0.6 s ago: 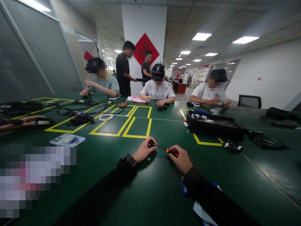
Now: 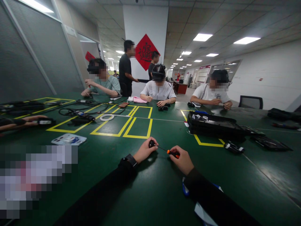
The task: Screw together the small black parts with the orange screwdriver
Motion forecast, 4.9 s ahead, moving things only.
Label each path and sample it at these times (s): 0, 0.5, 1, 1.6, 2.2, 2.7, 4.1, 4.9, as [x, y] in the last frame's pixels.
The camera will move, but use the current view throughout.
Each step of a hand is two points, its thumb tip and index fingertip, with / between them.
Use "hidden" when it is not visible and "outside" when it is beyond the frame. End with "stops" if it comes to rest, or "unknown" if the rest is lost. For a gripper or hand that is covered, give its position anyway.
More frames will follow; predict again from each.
orange and black screwdriver: [170, 153] [170, 153] [171, 153] [172, 164] [171, 153] [167, 151] hidden [171, 163]
small black part with white label: [152, 144] [152, 143] [149, 145] [160, 154] [152, 151] [150, 144] [165, 149] [226, 155]
left hand: [157, 147]/[157, 144] [157, 145]/[157, 144] [151, 139]/[152, 140] [159, 143]/[164, 146] [158, 151]/[159, 148] [151, 139]/[153, 139] [158, 141]/[164, 137] [163, 164]/[162, 159]
right hand: [172, 155]/[171, 153] [172, 156]/[171, 153] [172, 155]/[171, 154] [162, 161]/[162, 147] [171, 154]/[171, 153] [161, 162]/[160, 160] [161, 153]/[163, 141] [222, 157]/[222, 150]

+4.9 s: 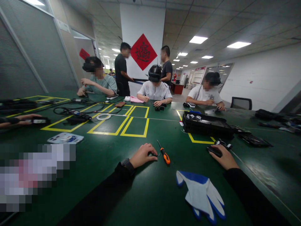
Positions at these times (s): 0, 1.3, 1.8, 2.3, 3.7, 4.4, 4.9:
small black part with white label: [215, 151] [223, 149] [223, 149] [223, 149] [220, 147] [222, 149] [222, 151]
left hand: [158, 159]/[158, 155] [159, 155]/[157, 154] [162, 147]/[162, 151] [163, 146]/[163, 150] [167, 154]/[169, 149] unknown
right hand: [212, 153]/[212, 146] [162, 155]/[161, 153] [163, 151]/[163, 149] [165, 149]/[162, 148] [223, 148]/[222, 147] [221, 152]/[221, 147] [221, 153]/[220, 147]

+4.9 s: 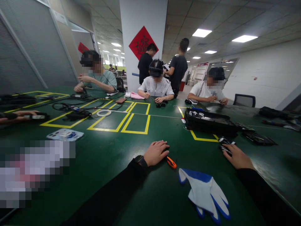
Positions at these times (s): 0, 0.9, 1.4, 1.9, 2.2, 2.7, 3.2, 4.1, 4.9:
orange and black screwdriver: [169, 161] [169, 161] [169, 161] [169, 161] [171, 163] hidden hidden [169, 142] [171, 143]
small black part with white label: [226, 149] [226, 149] [224, 144] [201, 143] [188, 142] [132, 132] [131, 135] [141, 139] [162, 137]
small black part with white label: [226, 142] [226, 142] [225, 140] [201, 139] [188, 139] [133, 128] stops
right hand: [224, 151]/[223, 145] [224, 152]/[224, 146] [222, 145]/[225, 137] unknown

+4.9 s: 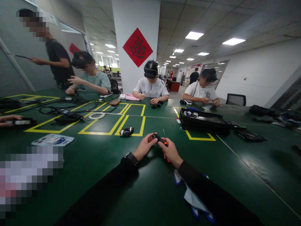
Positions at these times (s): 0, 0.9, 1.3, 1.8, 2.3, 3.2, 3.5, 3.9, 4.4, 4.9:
orange and black screwdriver: [166, 144] [160, 145] [159, 144] [160, 144] [161, 143] [160, 144] [160, 141] [161, 140] [161, 141] [163, 141]
small black part with white label: [157, 138] [146, 138] stops
left hand: [157, 139]/[157, 134] [146, 131]/[150, 133] [145, 130]/[150, 133] [146, 130]/[151, 133] [150, 133]/[151, 134] [147, 131]/[150, 133] [148, 132]/[150, 133] [148, 132]/[149, 133] [148, 132]/[148, 133] [151, 135]/[151, 137]
right hand: [160, 144]/[160, 140] [161, 146]/[158, 143] [161, 147]/[157, 143] [161, 147]/[157, 142] [162, 146]/[160, 141] [162, 145]/[160, 144] [162, 143]/[164, 139] [161, 143]/[162, 138] [163, 143]/[163, 141] [166, 139]/[163, 138]

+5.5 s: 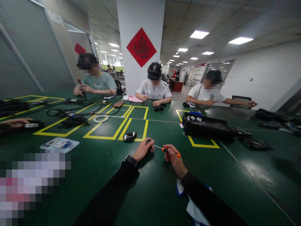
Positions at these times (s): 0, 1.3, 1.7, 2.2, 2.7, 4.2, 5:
right hand: [169, 150]/[165, 147] [169, 152]/[167, 149] [167, 154]/[166, 149] [166, 155]/[163, 154] [166, 154]/[163, 151] [165, 156]/[166, 152] [165, 157]/[163, 152]

